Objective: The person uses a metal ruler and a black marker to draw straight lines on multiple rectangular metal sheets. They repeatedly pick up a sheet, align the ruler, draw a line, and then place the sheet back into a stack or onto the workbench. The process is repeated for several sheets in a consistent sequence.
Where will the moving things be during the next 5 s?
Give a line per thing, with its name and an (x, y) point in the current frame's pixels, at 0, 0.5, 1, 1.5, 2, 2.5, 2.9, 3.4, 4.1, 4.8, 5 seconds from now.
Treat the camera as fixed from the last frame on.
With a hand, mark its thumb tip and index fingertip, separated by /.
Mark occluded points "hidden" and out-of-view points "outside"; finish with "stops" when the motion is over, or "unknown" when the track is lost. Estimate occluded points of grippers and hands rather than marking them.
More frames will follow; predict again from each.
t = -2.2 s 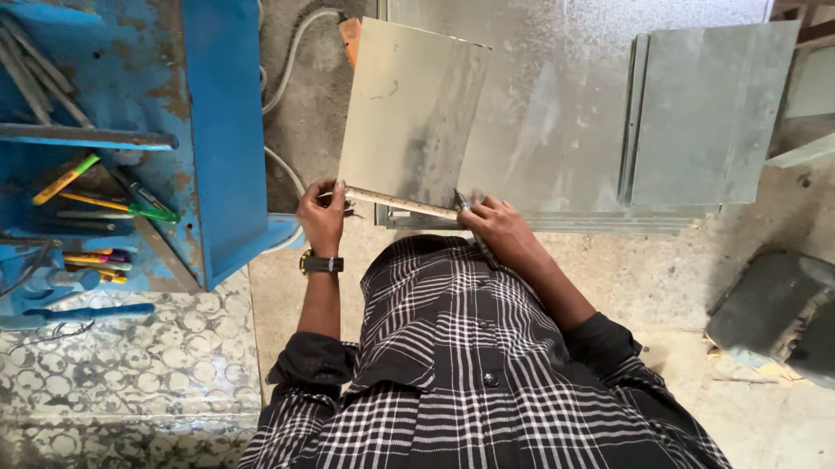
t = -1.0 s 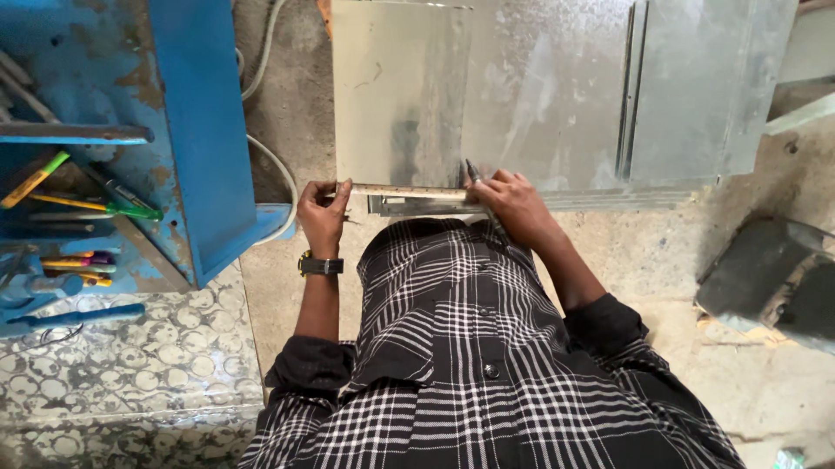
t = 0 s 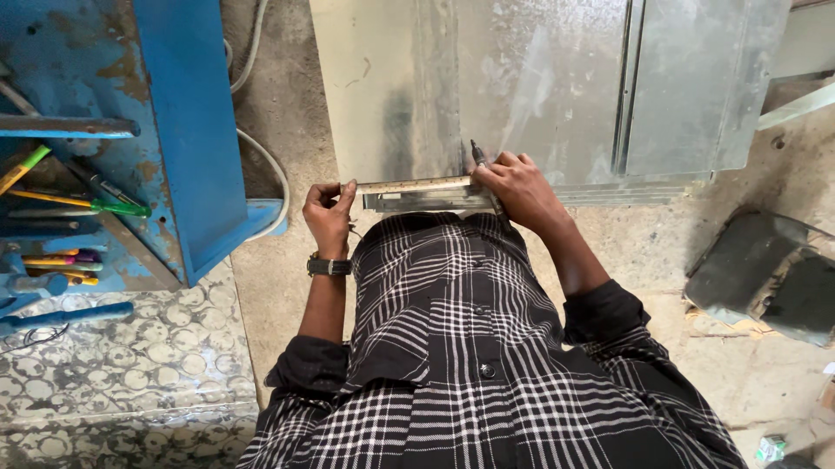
rectangular metal sheet: (390, 85) (386, 81) (382, 82) (375, 84) (412, 54) outside outside stops
rectangular metal sheet: (705, 81) (705, 81) (705, 81) (705, 81) (705, 81) (705, 81) (705, 81) (705, 81) (616, 159) (605, 135) (518, 122)
steel tape measure: (412, 185) (408, 184) (403, 185) (397, 183) (521, 139) (647, 206) (663, 209) (685, 215) (688, 223) (682, 177) (642, 154)
black marker: (487, 177) (481, 175) (474, 177) (471, 180) (594, 204) (654, 297) (652, 303) (660, 310) (660, 311) (675, 277) (658, 252)
left hand: (352, 183)/(341, 188) (345, 184)/(335, 189) (342, 182)/(327, 187) (314, 181)/(321, 183) (315, 134)/(312, 133) outside outside (587, 65)/(590, 16) (565, 40)/(552, 17) (550, 124)/(541, 120) (446, 99)/(447, 96)
right hand: (486, 190)/(477, 174) (482, 184)/(471, 174) (474, 183)/(463, 170) (476, 186)/(461, 175) (583, 197)/(585, 195) (647, 284)/(658, 271) (646, 287)/(657, 285) (655, 284)/(669, 293) (653, 287)/(669, 298) (661, 253)/(681, 262) (644, 228)/(660, 238)

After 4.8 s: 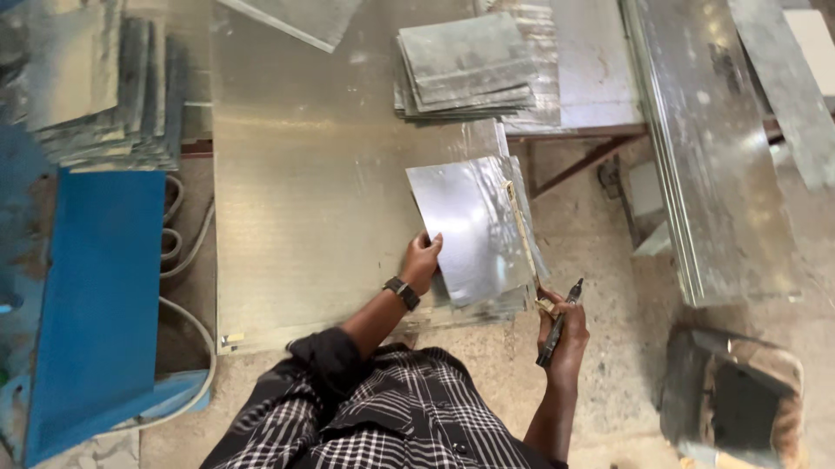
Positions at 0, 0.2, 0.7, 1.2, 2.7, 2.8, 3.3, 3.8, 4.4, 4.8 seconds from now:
rectangular metal sheet: (470, 229) (405, 236) (293, 276) stops
steel tape measure: (526, 242) (492, 234) (346, 229) (281, 217) (286, 215) stops
black marker: (560, 323) (538, 306) (417, 253) (345, 213) (342, 198) (339, 187) (343, 168) (343, 175) stops
left hand: (440, 234)/(438, 234) (356, 235)/(360, 233) (245, 278)/(246, 278) (241, 236)/(215, 233) (357, 239)/(332, 203) stops
right hand: (543, 306)/(555, 308) (521, 290)/(532, 293) (413, 253)/(396, 241) (345, 211)/(337, 210) (339, 208)/(330, 196) (325, 197)/(323, 185) (333, 188)/(330, 182) (329, 196)/(330, 190) stops

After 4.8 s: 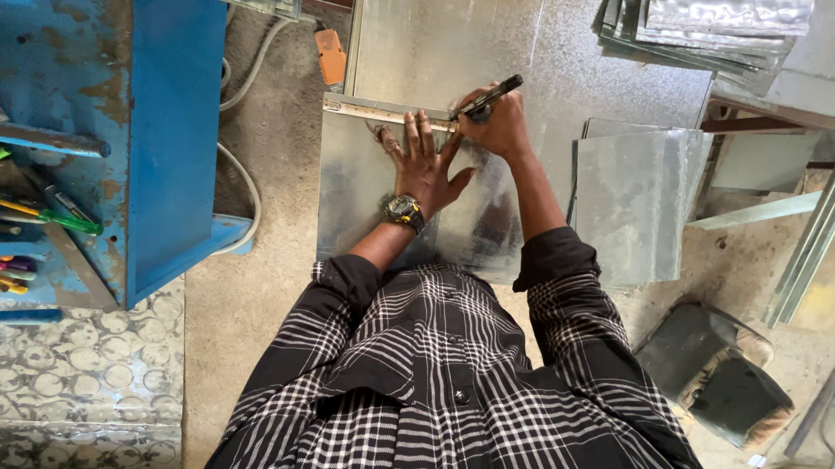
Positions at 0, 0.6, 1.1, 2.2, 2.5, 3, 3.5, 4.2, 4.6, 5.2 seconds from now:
rectangular metal sheet: (378, 188) (378, 188) (380, 181) (400, 126) stops
steel tape measure: (397, 117) (399, 117) (477, 160) (434, 212) (397, 187) (409, 188) (397, 184) (397, 183) (396, 184) (406, 187)
black marker: (489, 96) (485, 119) (489, 160) (455, 236) (475, 227) (479, 217) stops
left hand: (470, 173)/(461, 124) (469, 171)/(459, 123) (329, 181)/(287, 166) (414, 194)/(411, 199) (318, 152)/(310, 161) (380, 174)/(368, 157) (456, 227)/(456, 190) (459, 236)/(461, 195) (459, 241)/(460, 194) (446, 221)/(441, 181)
right hand: (463, 117)/(465, 107) (474, 121)/(472, 91) (482, 162)/(477, 142) (438, 228)/(449, 225) (480, 225)/(465, 210) (486, 218)/(472, 204) (480, 214)/(470, 199) (487, 218)/(470, 204) (479, 218)/(467, 198) (485, 214)/(473, 205)

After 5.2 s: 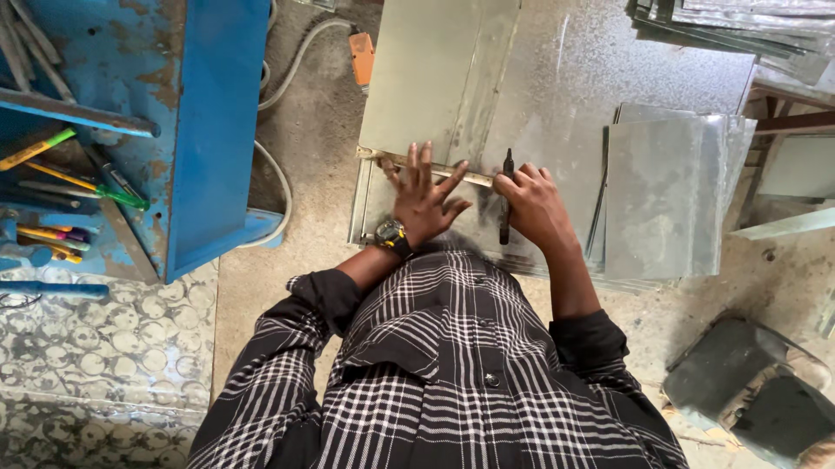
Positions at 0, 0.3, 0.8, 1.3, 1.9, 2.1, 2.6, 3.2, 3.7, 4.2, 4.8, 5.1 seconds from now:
black marker: (506, 197) (505, 196) (504, 193) (501, 191) (521, 164) (512, 166) (507, 186) (504, 199) (497, 191) (509, 192) stops
left hand: (471, 204)/(468, 163) (475, 205)/(460, 151) (477, 181)/(447, 133) (479, 181)/(445, 133) (478, 179)/(445, 132) (477, 177)/(445, 132) (477, 172)/(445, 131) (463, 164)/(417, 130) (464, 164)/(426, 100) (456, 161)/(419, 101) (449, 161)/(420, 142) (437, 190)/(420, 170)
right hand: (510, 196)/(499, 185) (510, 196)/(499, 187) (508, 194)/(496, 178) (504, 196)/(495, 178) (489, 162)/(494, 154) (491, 158)/(491, 146) (494, 192)/(493, 166) (502, 194)/(490, 185) (495, 187)/(484, 177) (505, 185)/(494, 177) stops

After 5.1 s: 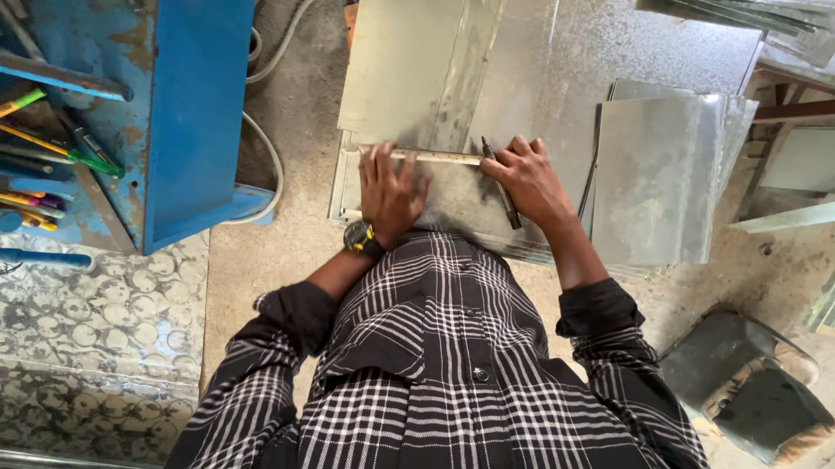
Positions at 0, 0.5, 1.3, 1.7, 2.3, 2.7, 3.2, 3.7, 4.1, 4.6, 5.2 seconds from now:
steel tape measure: (425, 156) (417, 138) (418, 136) (416, 135) (414, 132) stops
black marker: (501, 184) (502, 183) (497, 179) (498, 176) (510, 145) (513, 137) (511, 136) (511, 135) (507, 140) (503, 142) (515, 137)
left hand: (429, 175)/(411, 153) (455, 190)/(442, 147) (470, 194)/(464, 145) (476, 209)/(471, 148) (481, 208)/(475, 145) (482, 208)/(476, 144) (482, 209)/(477, 146) (481, 208)/(476, 146) (481, 207)/(475, 148) (482, 208)/(476, 150) (482, 207)/(478, 144)
right hand: (496, 172)/(484, 163) (498, 174)/(486, 163) (493, 170)/(484, 162) (495, 167)/(482, 156) (488, 139)/(490, 119) (482, 138)/(485, 129) (478, 139)/(485, 135) (481, 130)/(486, 124) (476, 143)/(480, 133) (476, 141)/(481, 134) (485, 127)/(489, 121)

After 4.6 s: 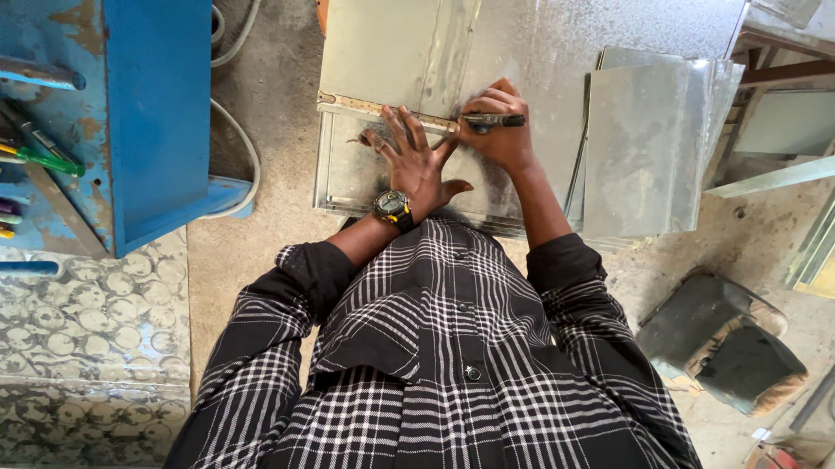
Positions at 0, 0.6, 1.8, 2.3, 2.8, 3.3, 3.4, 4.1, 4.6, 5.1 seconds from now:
rectangular metal sheet: (397, 50) (397, 50) (397, 50) (397, 50) (397, 50) (397, 50) (389, 32) outside outside outside
steel tape measure: (391, 112) (394, 110) (393, 111) (403, 114) (405, 116) (489, 133) (497, 140) (546, 164) (579, 202) (605, 287)
black marker: (491, 120) (503, 114) (499, 116) (502, 128) (489, 138) (511, 145) (517, 153) (562, 183) (592, 225) (606, 312)
left hand: (470, 190)/(462, 129) (471, 189)/(464, 122) (471, 188)/(465, 123) (472, 188)/(464, 122) (471, 187)/(463, 121) (321, 104)/(284, 95) (338, 111)/(303, 108) outside outside (563, 170)/(547, 162)
right hand: (462, 119)/(467, 112) (471, 104)/(476, 98) (469, 106)/(474, 98) (473, 125)/(483, 105) (469, 140)/(477, 125) (481, 136)/(504, 128) (485, 140)/(511, 130) (530, 164)/(561, 161) (567, 198)/(598, 204) (596, 280)/(617, 299)

